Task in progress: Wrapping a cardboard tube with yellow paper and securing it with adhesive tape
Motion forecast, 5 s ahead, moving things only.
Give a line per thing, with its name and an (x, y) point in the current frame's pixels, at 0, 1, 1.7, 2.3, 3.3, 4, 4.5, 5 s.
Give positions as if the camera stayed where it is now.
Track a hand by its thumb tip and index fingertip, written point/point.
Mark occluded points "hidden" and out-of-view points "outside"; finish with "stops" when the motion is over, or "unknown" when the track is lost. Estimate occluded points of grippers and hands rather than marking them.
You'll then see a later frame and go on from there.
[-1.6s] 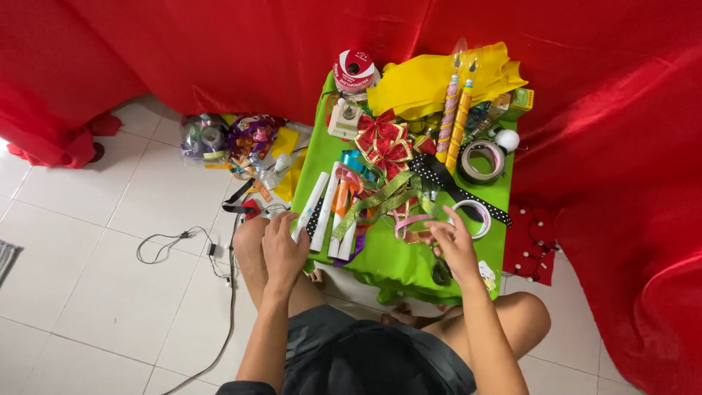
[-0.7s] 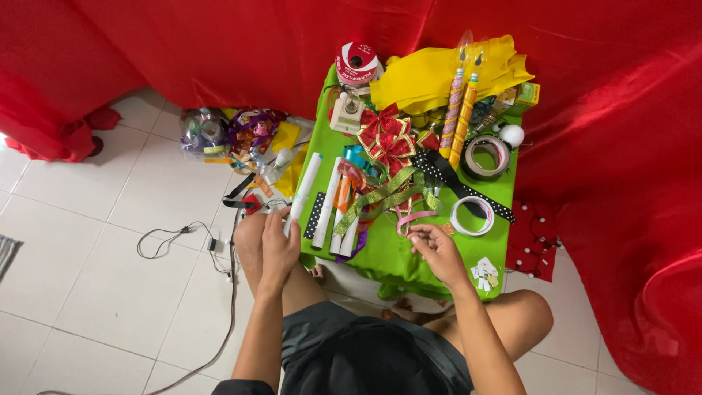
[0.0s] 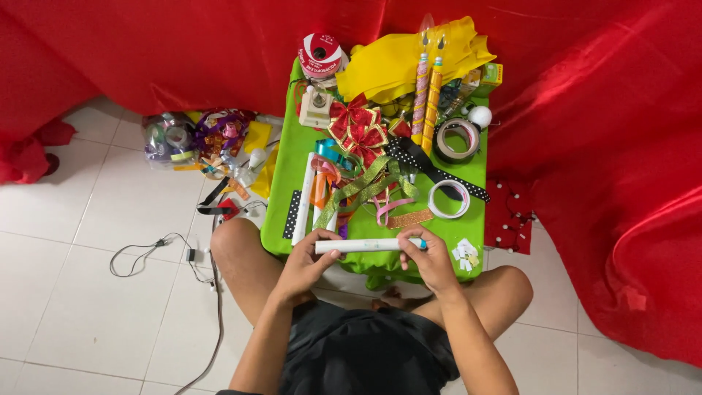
white tube: (370, 245) (374, 259) (370, 261) (368, 248) (347, 239) (354, 240) (352, 234) (346, 235)
left hand: (337, 251)/(340, 238) (357, 271)/(354, 257) (354, 268)/(353, 254) (334, 254)/(336, 242) (311, 244)/(312, 234) (311, 237)/(319, 231) (313, 232)/(318, 236) (307, 232)/(310, 238)
right hand: (401, 240)/(399, 239) (388, 258)/(389, 258) (393, 268)/(395, 264) (414, 266)/(413, 263) (458, 257)/(467, 255) (456, 254)/(463, 252) (461, 251)/(459, 248) (470, 252)/(462, 245)

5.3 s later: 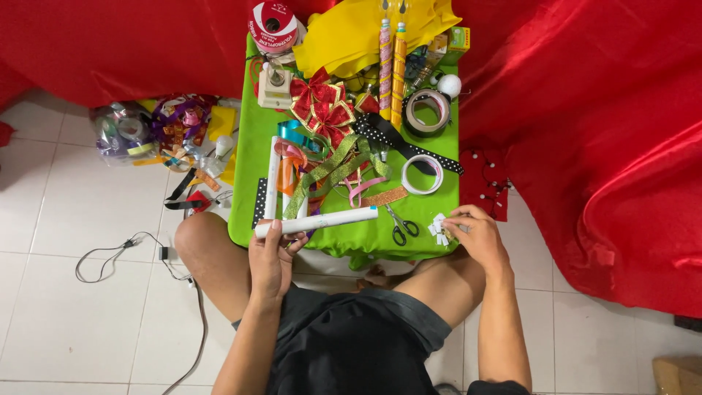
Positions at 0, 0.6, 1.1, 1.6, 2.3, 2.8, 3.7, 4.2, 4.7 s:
white tube: (317, 222) (316, 221) (317, 223) (317, 223) (336, 232) (334, 240) (361, 214) stops
left hand: (275, 221)/(279, 227) (275, 222)/(278, 227) (276, 223)/(280, 228) (276, 223)/(278, 228) (298, 227)/(302, 226) (299, 233)/(294, 218) unknown
right hand: (447, 228)/(445, 223) (446, 228)/(443, 218) (449, 227)/(447, 222) (448, 228)/(447, 223) (402, 236)/(379, 222) (368, 267)/(366, 247) (369, 241)/(371, 227) stops

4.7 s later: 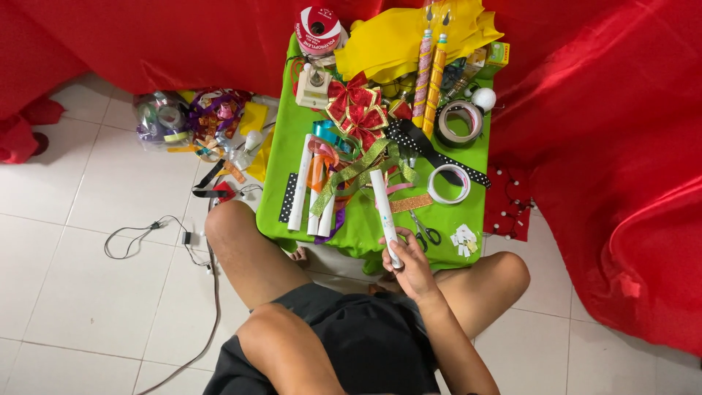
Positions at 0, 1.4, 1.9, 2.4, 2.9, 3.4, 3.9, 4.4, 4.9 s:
white tube: (386, 217) (366, 228) (367, 228) (367, 228) (369, 224) (411, 212) (435, 203) (410, 198) (382, 218)
yellow paper sheet: hidden (400, 35) (392, 31) outside outside (300, 138) (368, 223) (361, 250) (343, 216)
right hand: (392, 244)/(394, 231) (380, 249)/(382, 238) (380, 248)/(382, 237) (380, 248)/(382, 237) (380, 246)/(384, 235) (410, 247)/(408, 237) (388, 241)/(409, 239) (378, 242)/(396, 238) (381, 252)/(394, 244)

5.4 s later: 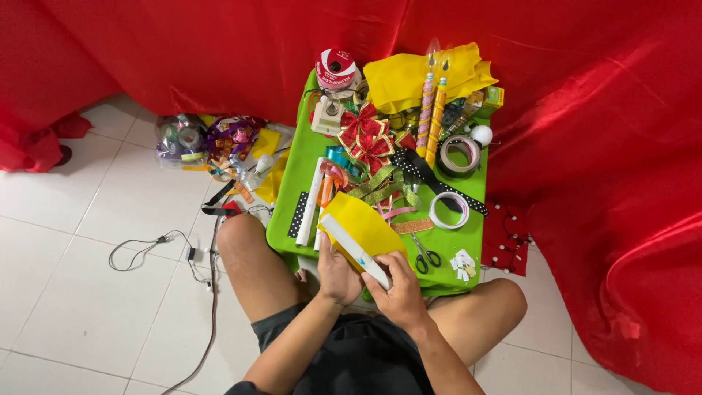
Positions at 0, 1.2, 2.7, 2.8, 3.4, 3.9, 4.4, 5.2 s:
left hand: (324, 233)/(359, 215) (342, 235)/(362, 220) (338, 233)/(363, 220) (336, 232)/(361, 219) (339, 235)/(364, 221) (335, 231)/(366, 219) (323, 232)/(364, 218) (350, 236)/(355, 219)
right hand: (364, 274)/(373, 262) (366, 275)/(369, 261) (371, 269)/(376, 256) (366, 272)/(376, 256) (380, 262)/(383, 255) (372, 271)/(379, 257) (369, 273)/(371, 257) (397, 267)/(385, 252)

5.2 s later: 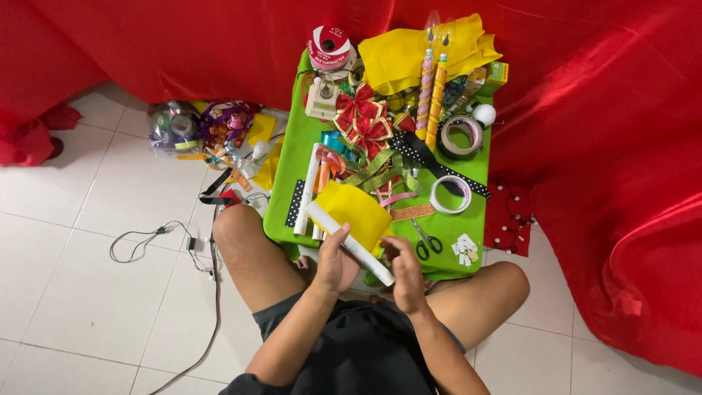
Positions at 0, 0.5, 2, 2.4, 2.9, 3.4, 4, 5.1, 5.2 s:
white tube: (350, 244) (335, 236) (373, 243) (378, 245) (380, 247) (379, 242) (380, 244) (389, 239) (389, 239)
yellow paper sheet: (353, 217) (347, 217) (383, 223) (392, 232) (399, 229) (389, 221) (391, 219) stops
left hand: (347, 224)/(352, 205) (322, 216)/(332, 201) (348, 250)/(326, 223) (355, 250)/(335, 234) (345, 251)/(342, 238) (375, 257)/(378, 245) (366, 254)/(373, 241) (379, 246)/(385, 235) (378, 245)/(384, 235)
right hand: (396, 255)/(383, 238) (379, 242)/(373, 243) (428, 240)/(430, 238) (434, 245)/(439, 246) (440, 233)/(447, 228) stops

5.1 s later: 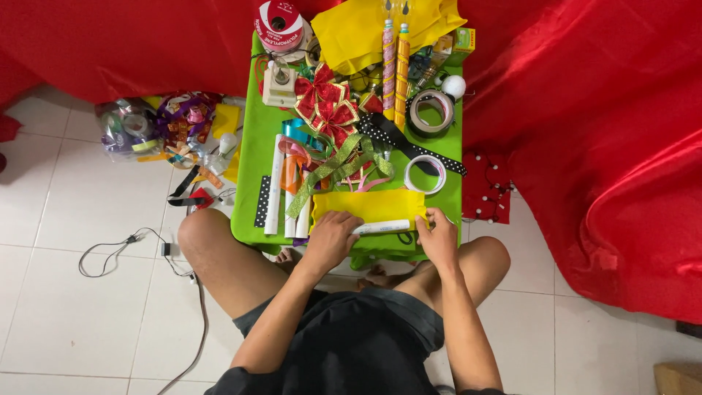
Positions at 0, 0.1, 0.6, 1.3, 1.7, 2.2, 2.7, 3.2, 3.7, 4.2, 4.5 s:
black-handled scissors: (405, 237) (405, 237) (406, 237) (471, 194) (451, 188) stops
left hand: (355, 237)/(360, 224) (354, 236)/(360, 225) (354, 235)/(359, 222) (354, 236)/(357, 224) (346, 240)/(356, 222) (312, 236)/(335, 224) (339, 239)/(348, 227) (349, 235)/(353, 223) stops
right hand: (419, 218)/(423, 214) (419, 217)/(423, 213) (406, 238)/(421, 215) (472, 211)/(479, 205) (451, 194)/(455, 191) (379, 235)/(374, 222) (379, 234)/(374, 224) (379, 232)/(373, 223) (355, 233)/(359, 221) (360, 229)/(362, 220) (359, 229)/(360, 214)

